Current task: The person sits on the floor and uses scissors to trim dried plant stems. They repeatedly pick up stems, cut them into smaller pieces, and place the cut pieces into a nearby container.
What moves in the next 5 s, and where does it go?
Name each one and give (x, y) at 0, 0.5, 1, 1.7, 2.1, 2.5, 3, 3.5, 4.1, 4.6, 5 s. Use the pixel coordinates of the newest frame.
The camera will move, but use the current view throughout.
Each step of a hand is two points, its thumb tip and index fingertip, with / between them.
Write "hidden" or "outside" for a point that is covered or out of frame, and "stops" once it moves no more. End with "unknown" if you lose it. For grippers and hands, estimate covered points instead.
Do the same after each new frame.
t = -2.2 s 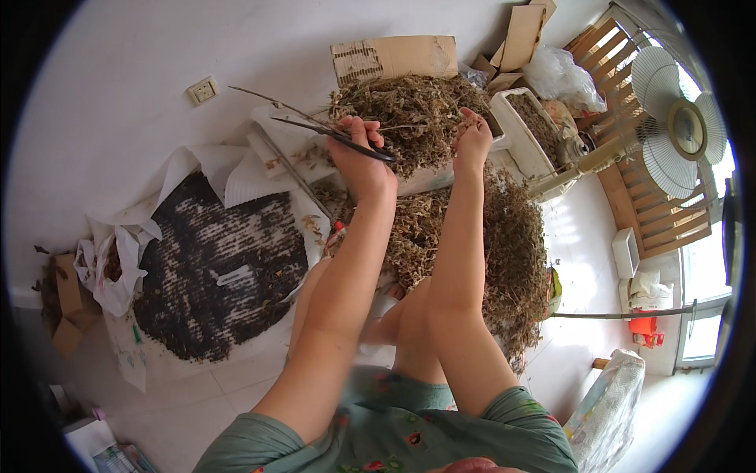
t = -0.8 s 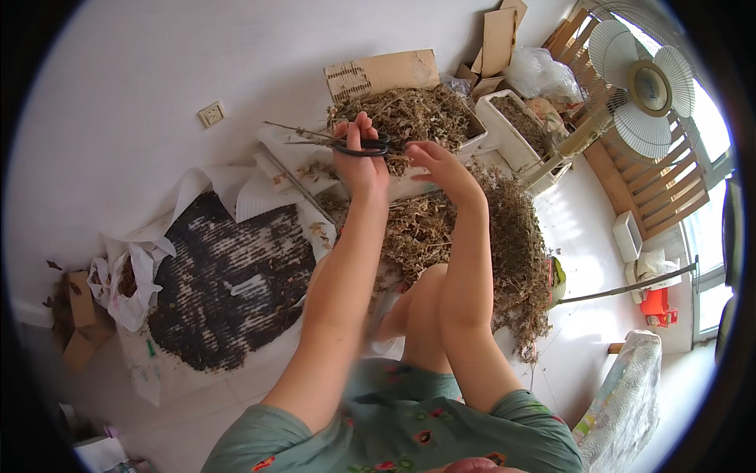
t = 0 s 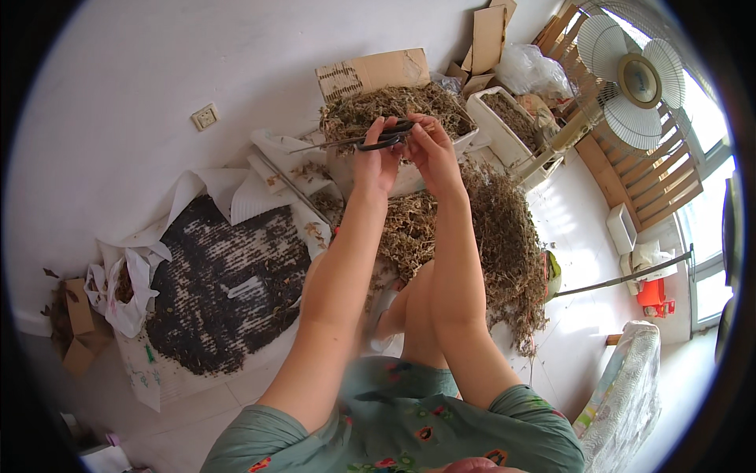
black-handled scissors: (376, 138) (385, 142) (379, 150) (374, 166) (386, 156) (376, 141) (375, 148) (344, 144) (361, 155) (396, 153) (389, 138)
thin dried stem: (354, 141) (500, 153) (550, 416) (478, 420) hidden hidden hidden hidden hidden hidden hidden
small dried twig: hidden hidden hidden hidden hidden (439, 262) (578, 299) (526, 423) (445, 439) hidden hidden
left hand: (377, 120)/(385, 120) (399, 146)/(414, 128) (382, 154)/(404, 133) (380, 166)/(399, 154) (392, 154)/(409, 140) (384, 141)/(398, 127) (381, 143)/(393, 133) (348, 146)/(370, 129) (366, 155)/(387, 142) (397, 148)/(415, 134) (389, 131)/(403, 115)
right hand: (417, 126)/(410, 119) (526, 147)/(520, 147) (558, 410)/(556, 414) (480, 418)/(479, 419) (442, 309)/(442, 297) (441, 266)/(439, 263) (577, 295)/(576, 285) (529, 424)/(529, 420) (439, 439)/(436, 437) (447, 305)/(445, 301) (434, 240)/(436, 241)

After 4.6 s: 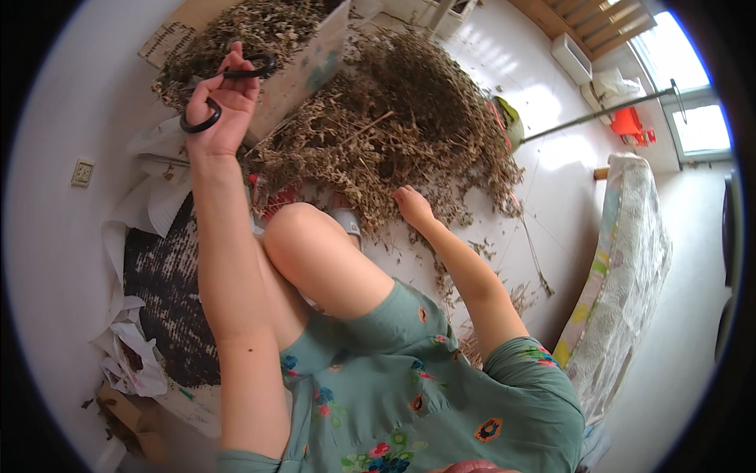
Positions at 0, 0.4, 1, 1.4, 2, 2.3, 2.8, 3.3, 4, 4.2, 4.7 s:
black-handled scissors: (222, 86) (203, 77) (232, 77) (293, 77) (373, 48) (358, 44) (309, 58) (363, 59) (391, 84) (393, 76) (385, 53)
long dried stalk with leafy tip: (367, 128) (368, 132) (465, 111) (531, 90) (537, 77) (558, 65) (632, 72) (584, 79) outside outside (539, 1)
left hand: (216, 81)/(236, 50) (196, 72)/(208, 42) (234, 68)/(242, 50) (309, 77)/(320, 61) (397, 70)/(370, 56) (360, 60)/(347, 50) (308, 69)/(300, 59) (388, 59)/(374, 39) (405, 78)/(405, 83) (411, 71)/(403, 74) (407, 67)/(387, 59)
right hand: (400, 199)/(395, 195) (356, 135)/(360, 134) (539, 105)/(534, 99) (600, 114)/(595, 106) (622, 117)/(616, 104) (668, 124)/(660, 112) (695, 232)/(694, 224) (666, 175)/(661, 164) (666, 136)/(661, 124) (663, 144)/(659, 131) (651, 136)/(647, 125)

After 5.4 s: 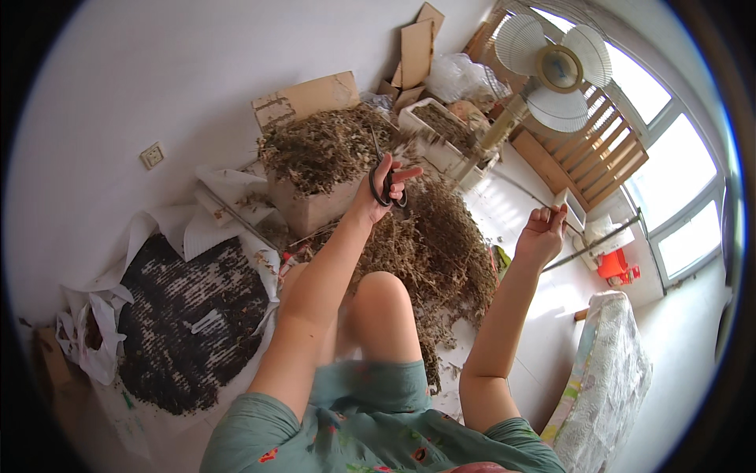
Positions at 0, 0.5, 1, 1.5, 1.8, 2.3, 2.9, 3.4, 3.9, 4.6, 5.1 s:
black-handled scissors: (383, 169) (320, 151) (330, 158) (349, 166) (345, 165) (349, 169) (340, 168) (351, 169) (350, 173) (353, 169) (361, 184)
long dried stalk with leafy tip: (490, 169) (397, 148) (435, 158) (439, 176) (451, 169) (454, 178) (451, 186) (450, 168) (453, 167) (456, 171) (441, 180)
left hand: (385, 154)/(402, 162) (323, 129)/(332, 126) (339, 142)/(347, 152) (365, 171)/(358, 174) (354, 164)/(359, 168) (356, 163)/(357, 176) (362, 174)/(353, 175) (359, 170)/(360, 175) (358, 170)/(363, 174) (352, 172)/(351, 179) (365, 193)/(365, 190)
right hand: (567, 215)/(564, 204) (392, 156)/(392, 148) (403, 138)/(404, 142) (407, 140)/(400, 143) (402, 144)/(399, 146) (415, 148)/(412, 150) (417, 150)/(413, 153) (396, 148)/(394, 152) stops

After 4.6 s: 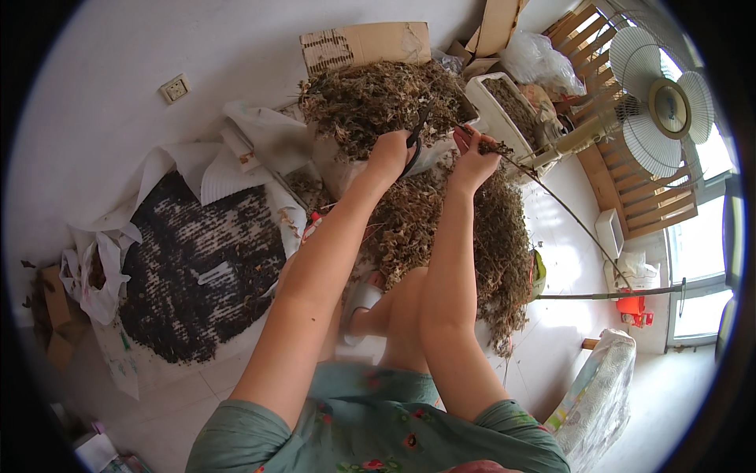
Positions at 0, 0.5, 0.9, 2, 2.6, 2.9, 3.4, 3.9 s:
black-handled scissors: (415, 141) (421, 161) (426, 153) (398, 125) (383, 108) (370, 106) (374, 105) (430, 128)
long dried stalk with leafy tip: (537, 181) (517, 184) (538, 178) (524, 155) (492, 154) (427, 181) (432, 169) (435, 176)
left hand: (412, 145)/(410, 152) (423, 175)/(423, 168) (432, 156)/(430, 167) (416, 121)/(406, 113) (411, 114)/(390, 100) (397, 106)/(375, 94) (403, 107)/(383, 95) (447, 139)/(437, 124)
right hand: (480, 133)/(478, 140) (478, 132)/(473, 133) (457, 127)/(457, 134) (453, 126)/(448, 127) (436, 135)/(436, 130) (424, 192)/(424, 191) (420, 145)/(438, 130) (457, 114)/(459, 113)

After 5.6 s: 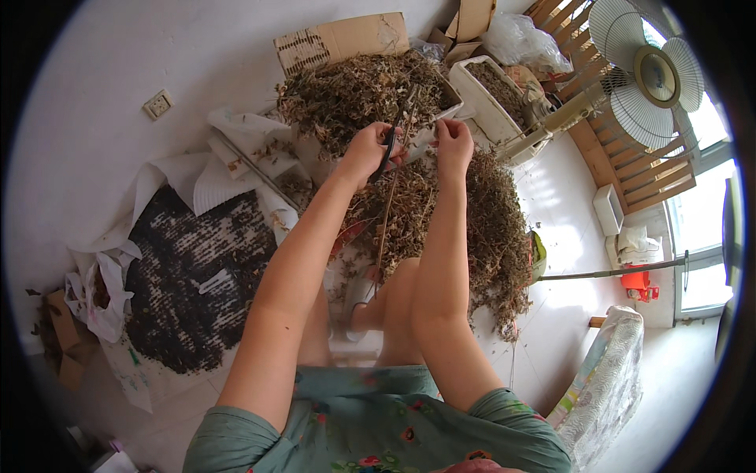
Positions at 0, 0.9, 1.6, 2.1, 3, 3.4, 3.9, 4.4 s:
black-handled scissors: (392, 134) (372, 116) (311, 105) (297, 113) (316, 127) (346, 145) (371, 128) (358, 117)
long dried stalk with leafy tip: (390, 195) (374, 184) (353, 121) (510, 159) (427, 449) hidden hidden hidden
left hand: (403, 143)/(400, 133) (381, 125)/(375, 116) (330, 96)/(317, 94) (314, 102)/(314, 97) (335, 114)/(338, 110) (367, 135)/(370, 125) (390, 133)/(391, 120) (373, 121)/(375, 108)
right hand: (443, 118)/(443, 118) (385, 134)/(388, 133) (386, 139)/(386, 150) (511, 173)/(513, 169) (414, 467)/(414, 470) (438, 377)/(439, 376) (426, 209)/(437, 211) (410, 248)/(412, 245)

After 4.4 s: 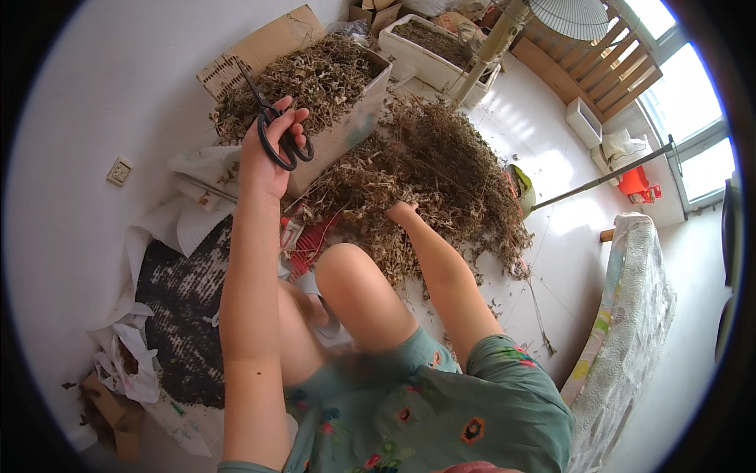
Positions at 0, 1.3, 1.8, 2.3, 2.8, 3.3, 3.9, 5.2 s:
black-handled scissors: (270, 117) (312, 126) (327, 132) (281, 115) (274, 130) (250, 126) (195, 148) (290, 102)
bushy dried branch: (402, 207) (495, 90) (434, 20) (352, 74) (346, 95) (341, 97) (469, 104) (355, 65)
left hand: (283, 115)/(285, 103) (330, 122)/(329, 110) (338, 136)/(334, 116) (296, 98)/(289, 97) (277, 111)/(271, 114) (260, 110)/(252, 113) (207, 128)/(198, 128) (310, 110)/(293, 103)
right hand: (389, 219)/(390, 217) (508, 89)/(507, 83) (454, 31)/(455, 32) (399, 73)/(396, 74) (382, 94)/(386, 92) (370, 85)/(373, 89) (460, 94)/(456, 100) (382, 65)/(379, 72)

